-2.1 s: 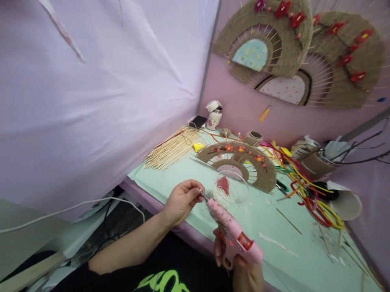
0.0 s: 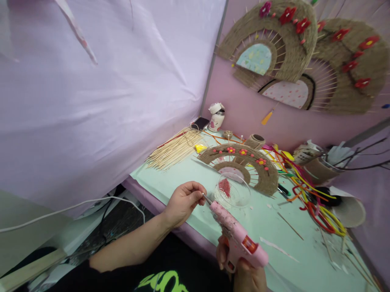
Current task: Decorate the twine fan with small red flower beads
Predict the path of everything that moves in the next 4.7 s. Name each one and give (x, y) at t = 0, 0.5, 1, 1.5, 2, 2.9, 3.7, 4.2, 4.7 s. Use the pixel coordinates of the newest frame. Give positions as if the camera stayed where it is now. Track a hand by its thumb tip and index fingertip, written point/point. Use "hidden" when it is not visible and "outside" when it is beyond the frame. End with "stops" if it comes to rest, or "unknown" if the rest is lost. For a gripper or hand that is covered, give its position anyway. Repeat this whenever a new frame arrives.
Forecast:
pink hot glue gun: (236, 232) (236, 232) (236, 232) (266, 240) (305, 234) (301, 232) stops
small white bead: (203, 194) (203, 194) (202, 193) (199, 168) hidden hidden hidden hidden hidden
left hand: (206, 191)/(203, 194) (206, 191)/(204, 194) (205, 191)/(204, 194) (202, 167)/(199, 170) (212, 135)/(211, 135) (213, 136)/(213, 137) (214, 136)/(214, 137) (213, 136)/(214, 134) (213, 146)/(212, 130)

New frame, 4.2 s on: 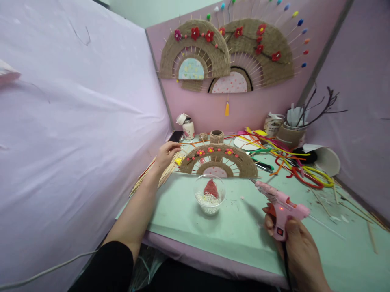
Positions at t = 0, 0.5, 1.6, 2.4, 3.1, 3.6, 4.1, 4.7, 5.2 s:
pink hot glue gun: (282, 206) (282, 205) (279, 203) (275, 199) (255, 208) (255, 208) (255, 208) (255, 208) hidden
left hand: (180, 149)/(181, 147) (184, 157)/(179, 144) (188, 154)/(186, 140) (186, 165)/(186, 148) (186, 161)/(187, 149) (184, 161)/(186, 149) (185, 161)/(186, 149) (184, 161)/(186, 149) (180, 165)/(183, 150)
right hand: (286, 214)/(269, 211) (283, 213)/(268, 211) (281, 213)/(267, 209) (279, 202)/(288, 196) (210, 171)/(204, 167) (208, 167)/(204, 164) (210, 169)/(203, 163) (207, 170)/(206, 166) (208, 170)/(206, 166)

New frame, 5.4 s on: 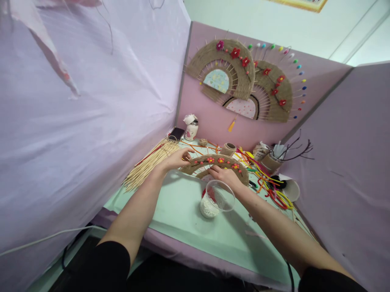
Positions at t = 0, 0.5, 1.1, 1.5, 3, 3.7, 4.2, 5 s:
left hand: (190, 164)/(196, 153) (191, 158)/(190, 158) (192, 159)/(193, 159) (192, 159)/(192, 160) (198, 161)/(194, 160) (193, 158)/(195, 157) stops

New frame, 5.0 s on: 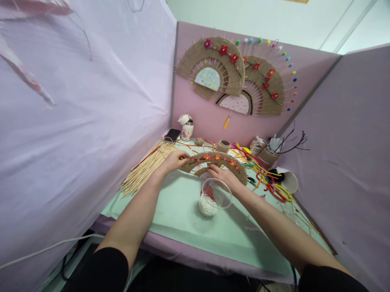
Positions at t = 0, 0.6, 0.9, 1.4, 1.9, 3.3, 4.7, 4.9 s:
pink hot glue gun: hidden hidden hidden hidden (262, 208) (263, 209) (295, 215) (295, 217)
left hand: (189, 159)/(191, 159) (190, 159)/(191, 160) (190, 159)/(191, 160) (190, 160)/(192, 159) (190, 155)/(188, 146) (214, 204)/(217, 204) (227, 174)/(226, 172) (218, 171)/(219, 168)
right hand: (213, 176)/(207, 171) (213, 175)/(208, 172) (212, 175)/(208, 171) (218, 178)/(212, 173) (280, 204)/(276, 196) (262, 216)/(264, 208) (286, 220)/(268, 204) (288, 218)/(263, 193)

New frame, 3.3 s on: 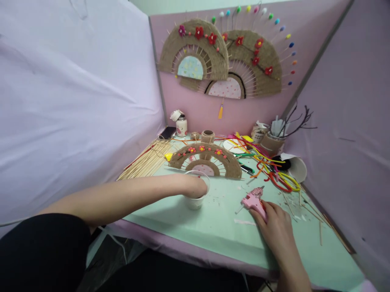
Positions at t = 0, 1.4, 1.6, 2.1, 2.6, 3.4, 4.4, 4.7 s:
pink hot glue gun: (253, 201) (265, 206) (257, 207) (220, 210) (179, 216) (185, 216) (187, 223) (187, 223)
small white bead: hidden (195, 164) (192, 161) (170, 165) (167, 181) (163, 188) (160, 193) (159, 193)
left hand: (199, 197)/(197, 197) (195, 165)/(195, 164) (189, 164)/(189, 160) (168, 166)/(166, 163) (166, 180)/(164, 178) (159, 185)/(164, 191) (157, 190)/(162, 197) (156, 190)/(162, 197)
right hand: (252, 208)/(260, 200) (261, 211)/(250, 195) (255, 209)/(241, 183) (223, 221)/(206, 203) (184, 224)/(178, 213) (191, 228)/(183, 219) (193, 236)/(184, 220) unknown

